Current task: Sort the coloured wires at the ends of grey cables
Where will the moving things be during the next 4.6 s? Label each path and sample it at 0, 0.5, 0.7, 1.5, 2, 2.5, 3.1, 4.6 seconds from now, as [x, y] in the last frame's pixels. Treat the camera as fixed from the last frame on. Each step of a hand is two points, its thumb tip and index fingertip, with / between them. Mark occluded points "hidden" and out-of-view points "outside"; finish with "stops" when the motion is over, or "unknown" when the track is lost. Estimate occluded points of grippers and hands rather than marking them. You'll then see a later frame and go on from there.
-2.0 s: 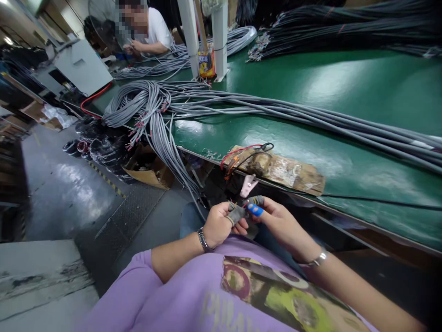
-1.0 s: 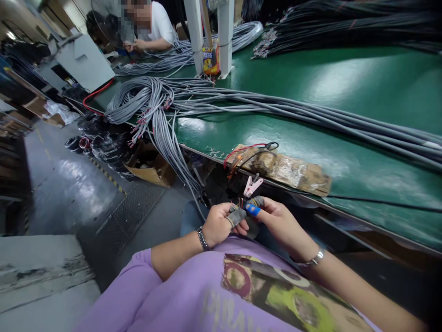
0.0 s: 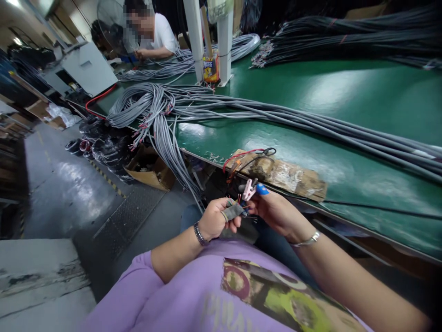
grey cable with coloured wire ends: [237, 203] [239, 203] [239, 203] [239, 204] [241, 210] [238, 204] [237, 205] [238, 215]
left hand: [242, 205]/[238, 216] [248, 207]/[243, 215] [249, 208]/[245, 214] [249, 206]/[244, 214] [252, 215]/[243, 222] [247, 205]/[241, 215] [245, 207]/[239, 217] [249, 222]/[240, 227]
right hand: [257, 185]/[248, 195] [260, 180]/[248, 192] [260, 179]/[248, 191] [259, 181]/[250, 192] [261, 181]/[247, 192] [258, 179]/[248, 189] [264, 181]/[249, 193] [243, 216]/[247, 218]

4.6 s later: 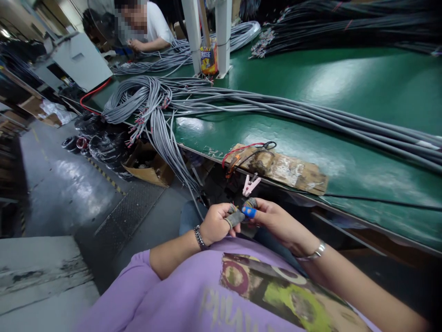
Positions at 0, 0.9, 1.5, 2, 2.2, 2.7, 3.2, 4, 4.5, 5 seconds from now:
grey cable with coloured wire ends: [238, 210] [236, 208] [233, 201] [236, 196] [237, 196] [237, 199] [237, 197] [238, 206] stops
left hand: [249, 216]/[239, 222] [246, 214]/[238, 220] [236, 203]/[234, 211] [244, 198]/[240, 206] [246, 199]/[241, 207] [243, 201]/[240, 209] [243, 199]/[239, 207] [244, 207]/[239, 215] stops
right hand: [243, 211]/[246, 213] [245, 209]/[245, 201] [261, 180]/[251, 189] [257, 175]/[246, 185] [257, 175]/[247, 186] [261, 172]/[249, 185] [256, 178]/[247, 186] [261, 189]/[250, 204] [254, 199]/[255, 207] [250, 202]/[249, 206]

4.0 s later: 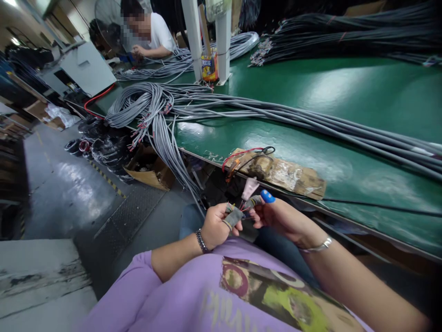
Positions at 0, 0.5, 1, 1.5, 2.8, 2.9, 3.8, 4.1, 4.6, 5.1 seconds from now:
grey cable with coloured wire ends: [237, 209] [238, 209] [239, 210] [238, 210] [235, 204] [233, 204] [231, 204] [229, 201] [234, 201] [236, 201]
left hand: [243, 211]/[238, 219] [244, 212]/[240, 219] [243, 211]/[240, 220] [244, 213]/[240, 221] [242, 206]/[239, 213] [239, 206]/[237, 214] [238, 206]/[235, 213] [232, 202]/[231, 210] [241, 203]/[238, 211] [243, 203]/[239, 210]
right hand: [260, 193]/[250, 207] [253, 203]/[254, 211] [249, 205]/[248, 209] [247, 201]/[248, 205] [264, 182]/[251, 191] [263, 190]/[250, 198] [242, 207]/[246, 213] [246, 207]/[248, 215] [257, 184]/[250, 197] [258, 178]/[247, 187]

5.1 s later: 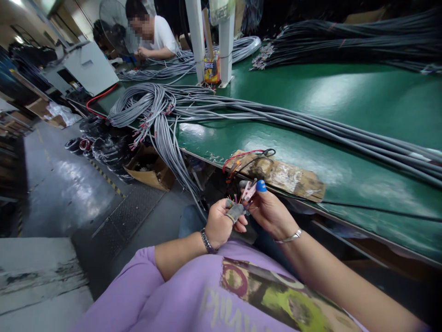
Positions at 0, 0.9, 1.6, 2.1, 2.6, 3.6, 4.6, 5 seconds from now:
left hand: [244, 204]/[239, 211] [251, 218]/[239, 218] [241, 204]/[237, 210] [248, 203]/[242, 210] [248, 203]/[242, 210] [242, 208]/[237, 214] [244, 203]/[238, 209] [241, 208]/[235, 214]
right hand: [259, 179]/[248, 188] [242, 209]/[243, 211] [258, 180]/[245, 190] unknown

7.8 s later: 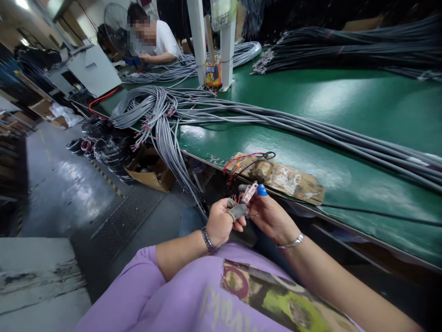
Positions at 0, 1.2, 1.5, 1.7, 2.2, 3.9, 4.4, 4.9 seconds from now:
grey cable with coloured wire ends: [236, 202] [231, 202] [233, 201] [232, 202] [231, 206] [233, 211] [232, 210] [237, 203]
left hand: [248, 205]/[242, 211] [239, 206]/[233, 211] [242, 203]/[235, 208] [239, 204]/[234, 210] [238, 207]/[233, 216] [241, 211]/[237, 218] [241, 213]/[235, 219] [247, 205]/[240, 212]
right hand: [260, 184]/[243, 195] [262, 189]/[252, 198] [260, 188]/[249, 198] [248, 207]/[246, 206] [250, 216]/[244, 212] unknown

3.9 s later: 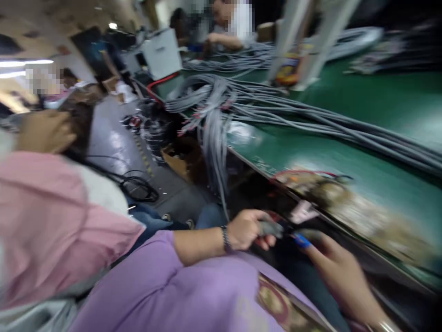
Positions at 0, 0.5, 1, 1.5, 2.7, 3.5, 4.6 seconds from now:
grey cable with coloured wire ends: [275, 224] [275, 222] [283, 218] [285, 219] [275, 213] [278, 211] [260, 208]
left hand: [288, 228]/[277, 233] [286, 229]/[274, 233] [300, 224]/[284, 228] [299, 225]/[285, 229] [285, 221]/[274, 220] [287, 222]/[281, 220] [273, 215]/[260, 216]

